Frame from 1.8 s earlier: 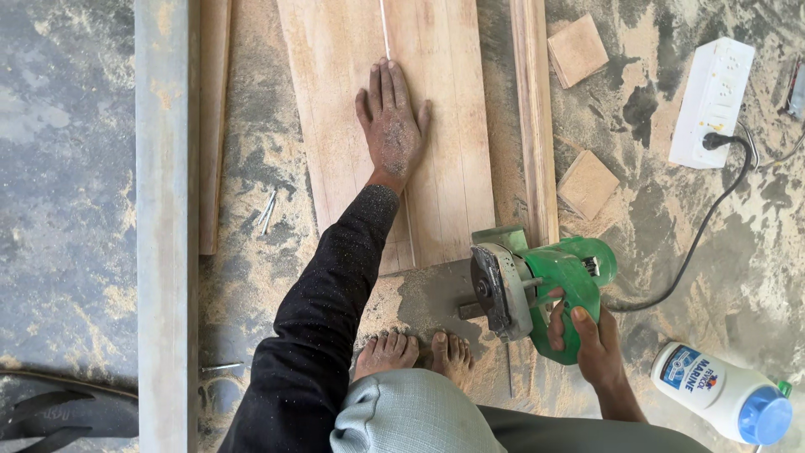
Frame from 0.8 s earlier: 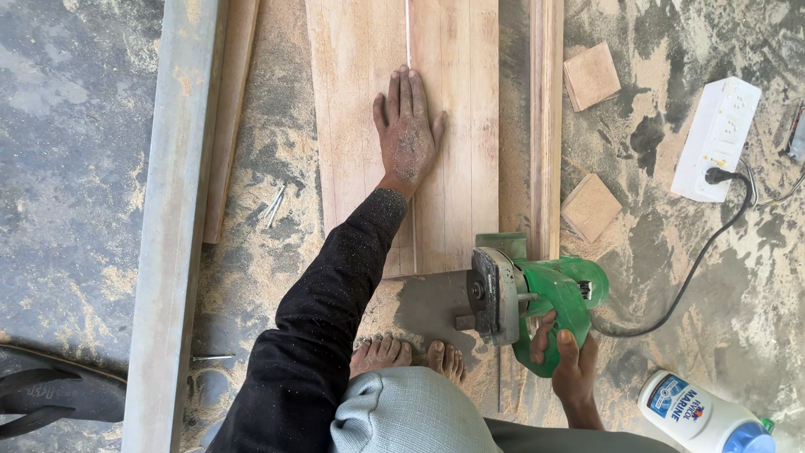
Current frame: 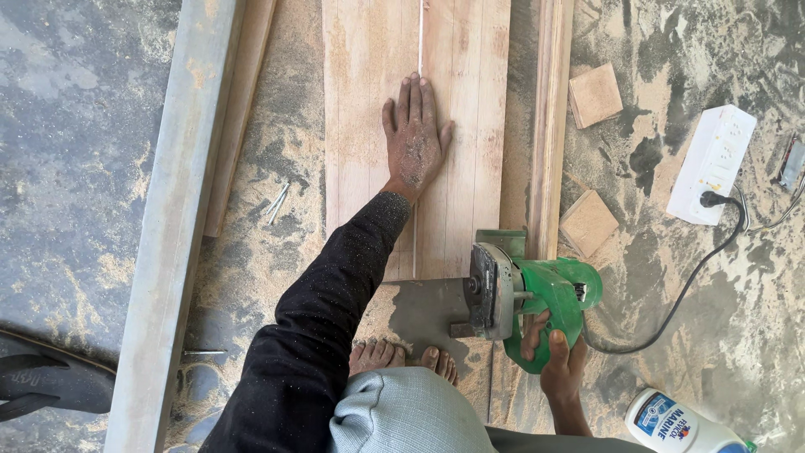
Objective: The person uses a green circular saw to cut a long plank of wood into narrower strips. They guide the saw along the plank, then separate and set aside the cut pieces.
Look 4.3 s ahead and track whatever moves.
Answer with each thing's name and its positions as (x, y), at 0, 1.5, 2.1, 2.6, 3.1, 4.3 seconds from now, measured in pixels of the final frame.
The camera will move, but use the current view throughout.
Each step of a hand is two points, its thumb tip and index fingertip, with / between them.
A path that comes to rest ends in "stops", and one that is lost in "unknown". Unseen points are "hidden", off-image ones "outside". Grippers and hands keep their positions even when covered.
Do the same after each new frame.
green circular saw: (532, 293) (531, 263) (533, 251) (534, 241) (535, 227) (536, 191)
right hand: (558, 330)/(541, 316) (556, 302)/(540, 291) (560, 287)/(545, 277) (562, 276)/(547, 266) (561, 259)/(547, 250) (566, 218)/(551, 214)

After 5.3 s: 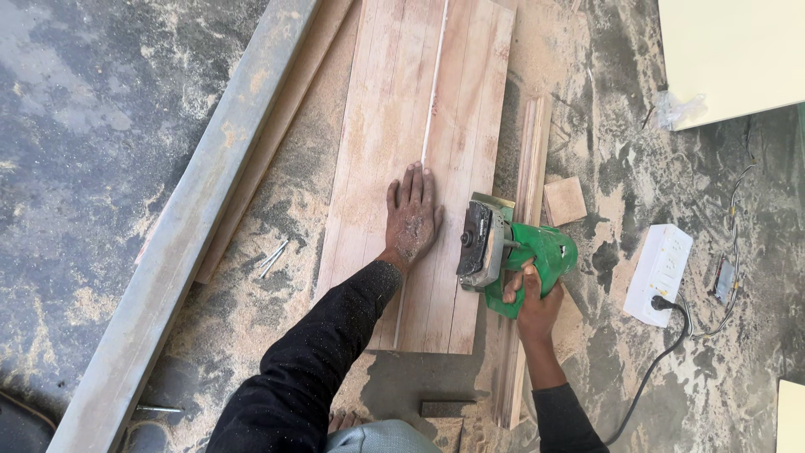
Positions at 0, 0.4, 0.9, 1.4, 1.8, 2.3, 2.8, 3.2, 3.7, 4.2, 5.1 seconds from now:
green circular saw: (514, 250) (516, 235) (518, 217) (519, 199) (520, 187) (523, 174) (524, 155) (526, 143) (528, 130) (530, 116) (531, 87)
left hand: (440, 207)/(425, 170) (439, 206)/(424, 170) (437, 206)/(422, 170) (435, 206)/(422, 170) (436, 207)/(422, 171) (437, 208)/(422, 171) (436, 211)/(422, 175) (435, 213)/(422, 177) (434, 216)/(421, 179) (434, 219)/(421, 181) (433, 225)/(418, 188)
right hand: (530, 268)/(524, 267) (530, 249)/(524, 251) (531, 225)/(525, 228) (532, 205)/(525, 209) (530, 196)/(526, 196) (530, 183)/(529, 182) (534, 163)/(531, 165) (535, 150)/(533, 150) (537, 134)/(533, 136) (538, 118)/(536, 120) (540, 87)/(537, 89)

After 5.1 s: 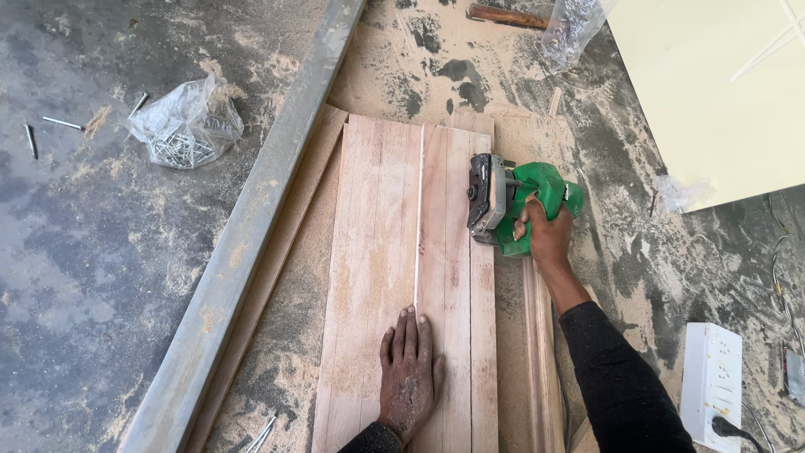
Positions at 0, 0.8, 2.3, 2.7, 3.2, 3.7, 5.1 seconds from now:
green circular saw: (519, 201) (518, 174) (583, 174) (678, 335) (628, 388) (656, 416) (656, 416)
long wooden plank: (455, 289) (455, 289) (455, 289) (455, 289) (455, 289) (455, 289) (443, 312)
left hand: (440, 356)/(419, 316) (438, 357)/(418, 321) (443, 353)/(426, 313) (434, 338)/(418, 301) (415, 319)/(399, 284) (423, 321)/(405, 282) (440, 337)/(416, 294)
right hand: (528, 202)/(526, 204) (524, 172)/(524, 174) (626, 189)/(618, 180) (728, 362)/(715, 351) (650, 399)/(653, 383) (451, 431)/(475, 412) (439, 436)/(442, 420)

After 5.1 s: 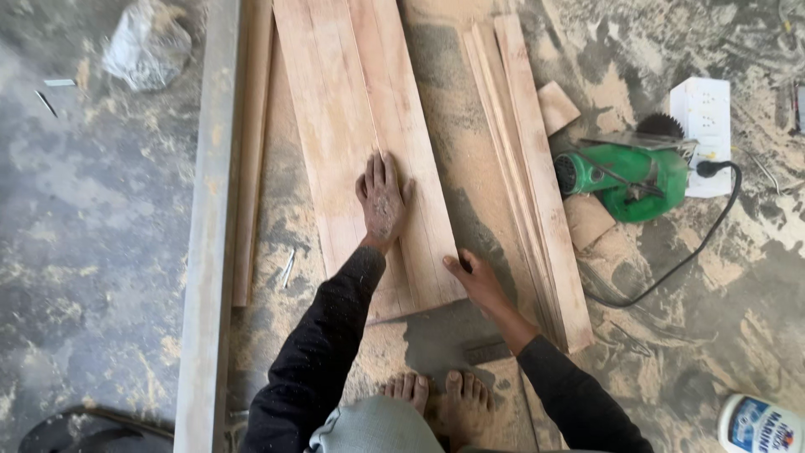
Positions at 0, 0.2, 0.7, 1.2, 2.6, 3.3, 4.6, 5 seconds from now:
green circular saw: (626, 172) (626, 172) (626, 172) (626, 172) (626, 172) (626, 172) (570, 279) (543, 321)
long wooden plank: (409, 145) (413, 158) (420, 162) (424, 152) (432, 177) (431, 171) (428, 165) (415, 184)
left hand: (416, 170)/(385, 140) (420, 175)/(389, 146) (426, 163)/(395, 134) (435, 189)/(406, 161) (436, 184)/(410, 156) (430, 179)/(408, 152) (416, 186)/(406, 157) (425, 179)/(403, 158)
right hand: (446, 259)/(455, 255) (454, 263)/(458, 261) (460, 252)/(475, 245) (475, 273)/(491, 263) (481, 268)/(478, 270) (509, 257)/(501, 255) (630, 268)/(594, 263) (579, 326)/(554, 317)

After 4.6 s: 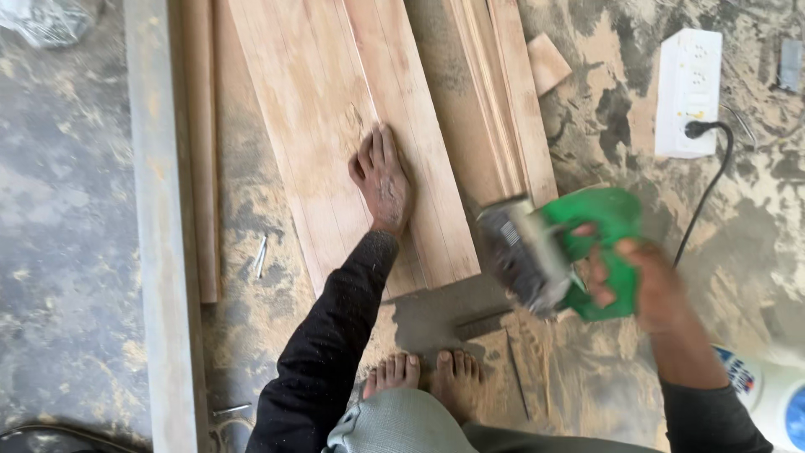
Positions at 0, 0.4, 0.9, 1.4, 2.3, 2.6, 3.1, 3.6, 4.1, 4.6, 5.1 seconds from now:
green circular saw: (560, 252) (534, 294) (534, 299) (532, 299) (531, 297) (531, 294) (528, 288) (525, 279) (522, 271) (519, 260) (515, 250)
long wooden plank: (413, 138) (382, 165) stops
left hand: (393, 154)/(381, 121) (403, 146)/(377, 122) (406, 147)/(383, 122) stops
right hand: (623, 241)/(583, 234) (569, 299)/(542, 289) (572, 304)/(546, 292) (572, 306)/(545, 296) (569, 316)/(547, 304) (568, 315)/(548, 305) (566, 316)/(546, 304) (563, 306)/(543, 297) (557, 300)/(538, 289) (551, 289)/(535, 281) (549, 277)/(532, 269)

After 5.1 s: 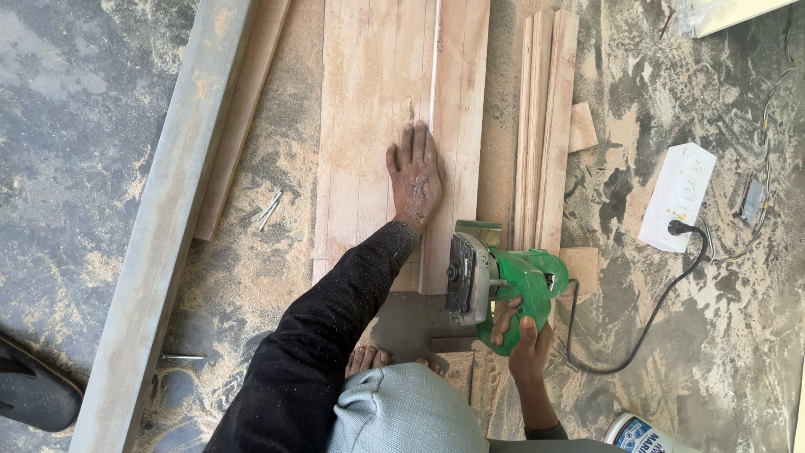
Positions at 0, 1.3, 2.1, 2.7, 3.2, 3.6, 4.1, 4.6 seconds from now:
green circular saw: (503, 283) (506, 255) (507, 234) (508, 222) (509, 210) (510, 198) (513, 177) (513, 160)
right hand: (529, 316)/(513, 305) (529, 282)/(510, 271) (528, 259)/(513, 251) (514, 243)/(512, 237) (515, 233)/(514, 224) (518, 220)/(516, 209) (520, 196)/(519, 187) (521, 177)/(520, 169)

